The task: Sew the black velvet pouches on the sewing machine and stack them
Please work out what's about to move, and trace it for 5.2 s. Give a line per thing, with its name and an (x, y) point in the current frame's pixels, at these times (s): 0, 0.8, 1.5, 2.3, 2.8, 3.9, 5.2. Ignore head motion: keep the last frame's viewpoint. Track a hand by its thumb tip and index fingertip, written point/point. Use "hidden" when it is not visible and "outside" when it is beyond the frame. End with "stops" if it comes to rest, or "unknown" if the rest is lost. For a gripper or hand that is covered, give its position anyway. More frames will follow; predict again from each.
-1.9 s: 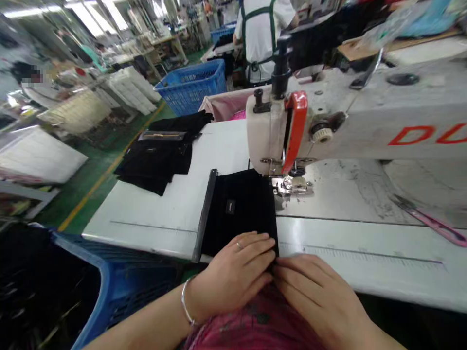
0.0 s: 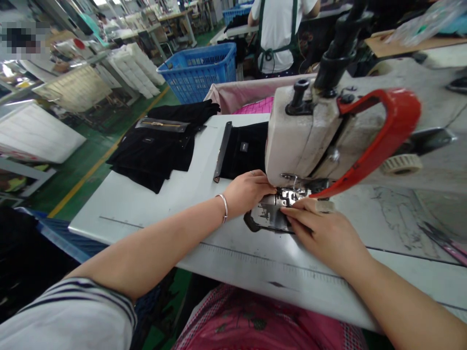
black velvet zipper pouch: (250, 152) (244, 260) (231, 228) (231, 212) (235, 185) (236, 181) (235, 172)
left hand: (270, 190)/(277, 194) (271, 231)/(286, 214) (275, 280)/(286, 251) (276, 267)/(283, 246) (273, 224)/(282, 212) (277, 211)/(281, 212) (276, 198)/(278, 198)
right hand: (292, 220)/(283, 211) (305, 215)/(298, 210) (314, 273)/(300, 278) (299, 250)/(280, 236) (297, 224)/(282, 209) (292, 221)/(285, 215) (294, 213)/(284, 200)

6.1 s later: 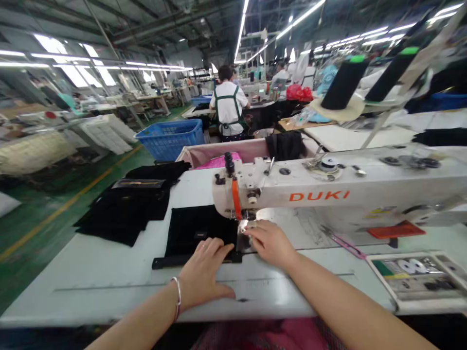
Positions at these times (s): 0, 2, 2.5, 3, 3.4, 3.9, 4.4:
black velvet zipper pouch: (201, 233) (130, 196) stops
black velvet zipper pouch: hidden hidden hidden (177, 295) (184, 339) outside outside
right hand: (255, 237)/(245, 235) (231, 269)/(234, 267) (228, 272)/(228, 256) (221, 316)/(219, 287) (225, 307)/(220, 303) outside outside

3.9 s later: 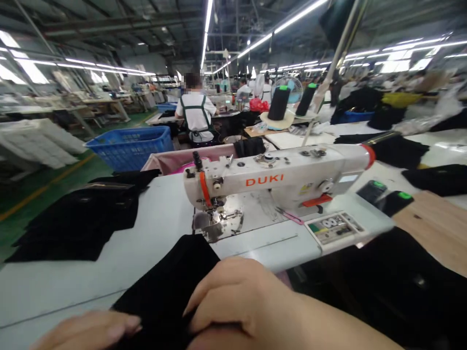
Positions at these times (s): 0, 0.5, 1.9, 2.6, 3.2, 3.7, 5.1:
black velvet zipper pouch: (171, 297) (184, 323) outside (181, 250) (180, 248) (180, 245) (183, 240)
right hand: (185, 331)/(194, 328) (207, 291)/(213, 295) (191, 307)/(163, 316) (223, 238)/(211, 236) (220, 239)/(210, 237) (220, 243)/(211, 240) (226, 273)/(229, 264)

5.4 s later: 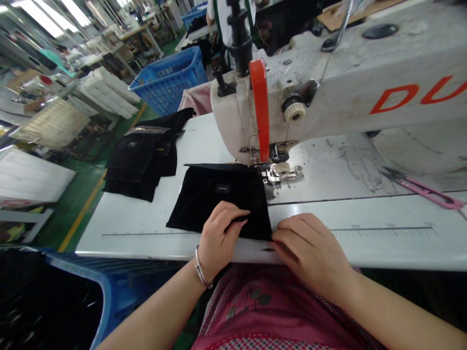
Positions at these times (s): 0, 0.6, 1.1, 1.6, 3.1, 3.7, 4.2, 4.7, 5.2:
black velvet zipper pouch: (222, 200) (222, 199) (223, 200) (223, 201) (221, 200) (221, 186) (221, 186) (220, 186) (220, 180)
left hand: (241, 220)/(250, 215) (253, 231)/(264, 223) (261, 248)/(273, 242) (261, 250)/(271, 245) (261, 207)/(270, 192) (262, 226)/(267, 224) (260, 228)/(266, 225) (259, 229)/(267, 225) (259, 219)/(265, 217)
right hand: (275, 243)/(273, 239) (282, 250)/(271, 245) (286, 256)/(276, 252) (286, 256)/(276, 253) (285, 253)/(272, 249) (279, 239)/(269, 229) (281, 238)/(271, 230) (280, 240)/(268, 229) (279, 233)/(265, 219)

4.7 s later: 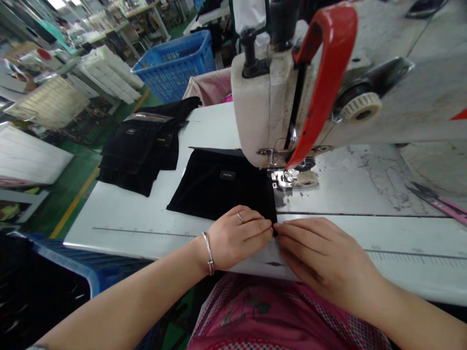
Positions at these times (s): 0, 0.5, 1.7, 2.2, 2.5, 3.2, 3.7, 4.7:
black velvet zipper pouch: (225, 187) (225, 181) (221, 151) (216, 147) (229, 252) (250, 259) (251, 260) (232, 248)
left hand: (266, 239)/(274, 236) (266, 228)/(273, 226) (259, 177)/(267, 179) (246, 162)/(254, 164) (243, 195)/(243, 189) (258, 201)/(281, 196) (264, 200)/(268, 200) (170, 294)/(209, 275)
right hand: (288, 254)/(275, 241) (287, 246)/(273, 229) (278, 207)/(270, 195) (292, 194)/(290, 187) (294, 190)/(293, 186) (291, 211)/(278, 210) (282, 217)/(272, 206) (285, 285)/(273, 276)

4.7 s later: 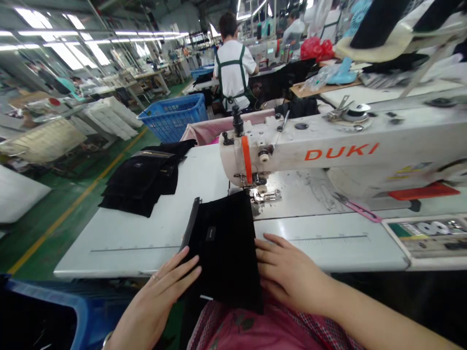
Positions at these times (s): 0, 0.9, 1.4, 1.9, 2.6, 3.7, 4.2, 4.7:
black velvet zipper pouch: (225, 248) (226, 232) (227, 247) (228, 247) (229, 247) (228, 240) (228, 216) (227, 198)
left hand: (175, 290)/(207, 269) (283, 286)/(296, 279) (253, 304)/(263, 297) (256, 309)/(266, 303) (256, 313)/(266, 305) (259, 267)/(266, 245) (254, 271)/(260, 267) (250, 241)/(256, 236)

